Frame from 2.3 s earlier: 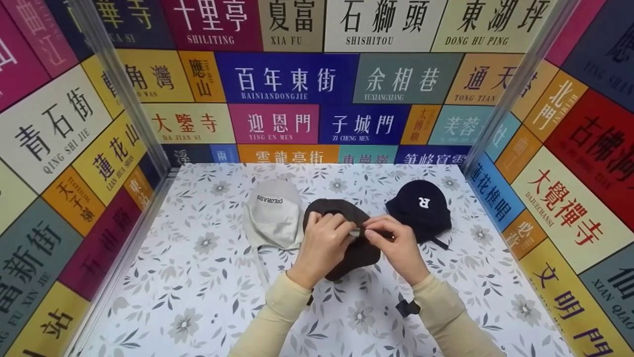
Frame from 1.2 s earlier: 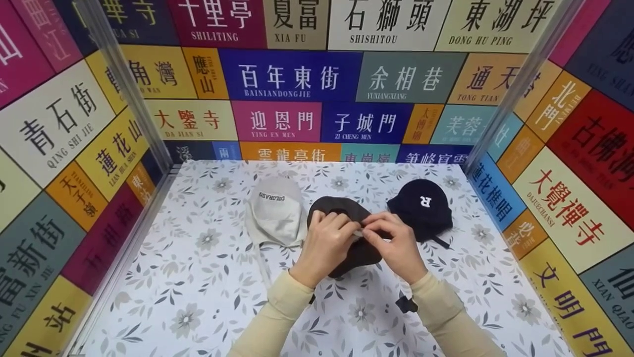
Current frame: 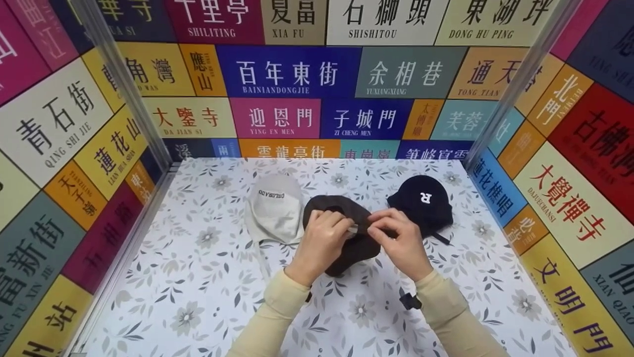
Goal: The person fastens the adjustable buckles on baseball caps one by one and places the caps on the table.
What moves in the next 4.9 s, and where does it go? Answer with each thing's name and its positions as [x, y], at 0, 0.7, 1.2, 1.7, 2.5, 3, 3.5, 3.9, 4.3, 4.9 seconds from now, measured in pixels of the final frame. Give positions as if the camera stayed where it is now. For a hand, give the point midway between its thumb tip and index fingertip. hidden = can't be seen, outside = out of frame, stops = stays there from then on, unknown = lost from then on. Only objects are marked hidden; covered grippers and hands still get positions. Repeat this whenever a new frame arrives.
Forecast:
dark brown baseball cap: [342, 231] [344, 232] [343, 232] [342, 234] [340, 235] [341, 236] [343, 236] [344, 239] [347, 252] [351, 253]
left hand: [359, 222] [363, 221] [366, 223] [363, 226] [360, 224] [361, 224] [364, 225] [365, 224] [367, 226] [370, 229]

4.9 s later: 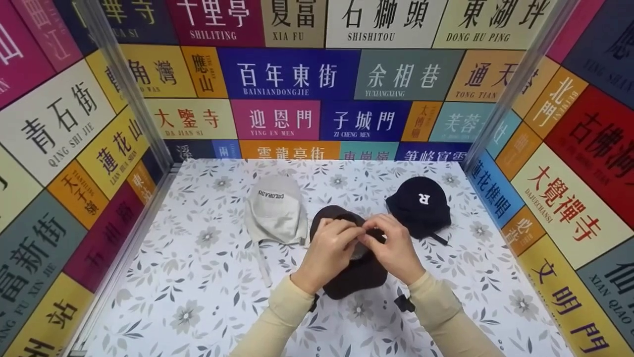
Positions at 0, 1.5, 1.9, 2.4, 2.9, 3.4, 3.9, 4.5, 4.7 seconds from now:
dark brown baseball cap: [349, 252] [346, 244] [348, 245] [351, 246] [354, 228] [352, 203] [345, 187] [334, 200] [336, 200]
left hand: [368, 228] [360, 225] [367, 231] [376, 242] [370, 239] [357, 233] [350, 232] [335, 230] [333, 232]
right hand: [365, 228] [376, 195] [365, 187] [353, 210] [360, 205] [360, 177] [357, 168] [346, 194] [345, 201]

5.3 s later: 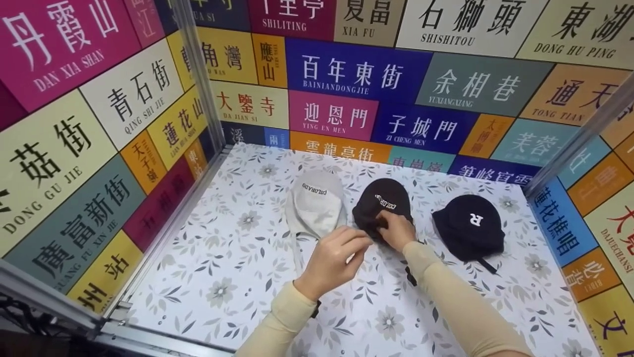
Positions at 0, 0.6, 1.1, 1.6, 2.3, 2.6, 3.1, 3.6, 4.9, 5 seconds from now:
dark brown baseball cap: [381, 208] [384, 209] [393, 213] stops
off-white baseball cap: [316, 203] [316, 203] [316, 203] [316, 203] [316, 203] [316, 203] [316, 203] [321, 206] [330, 205] [331, 205]
left hand: [374, 238] [383, 237] [387, 234] [393, 239] [378, 211] [354, 190] [333, 194] [329, 220] [327, 182] [327, 180]
right hand: [383, 219] [395, 197] [412, 207] [424, 240] [430, 250] [433, 255] [431, 263] [430, 269] [439, 275] [439, 275]

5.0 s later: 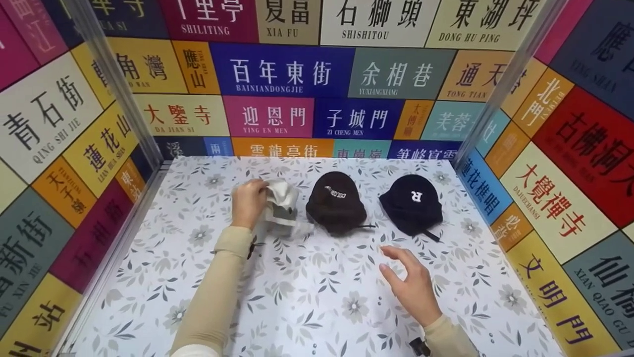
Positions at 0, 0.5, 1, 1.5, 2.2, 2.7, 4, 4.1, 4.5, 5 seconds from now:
off-white baseball cap: [278, 203] [282, 195] [313, 203] [335, 229] [353, 246] [355, 242] [344, 236] [345, 236] [347, 232] [350, 226]
left hand: [273, 181] [278, 169] [307, 175] [329, 200] [342, 218] [344, 212] [342, 214] [343, 214] [340, 214] [337, 210]
right hand: [387, 251] [389, 249] [395, 247] [398, 247] [400, 249] [389, 240] [375, 239] [375, 241] [371, 242] [367, 242]

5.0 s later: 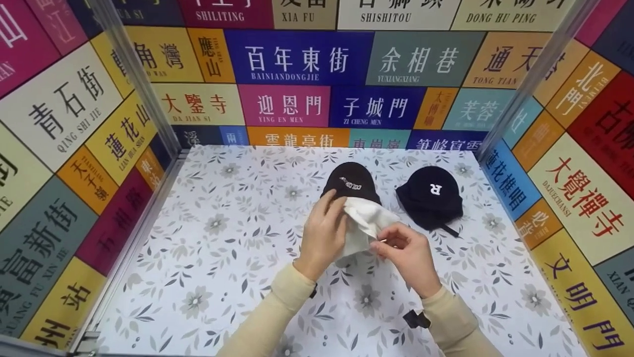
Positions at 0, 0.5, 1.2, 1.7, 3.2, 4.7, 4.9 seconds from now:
off-white baseball cap: [363, 226] [352, 223] [354, 224] [356, 229] [367, 201] [362, 197] [361, 196]
left hand: [351, 203] [383, 247] [378, 238] [389, 255] [351, 157] [378, 191] [377, 194]
right hand: [382, 237] [386, 220] [395, 223] [399, 223] [400, 185] [386, 194] [386, 195]

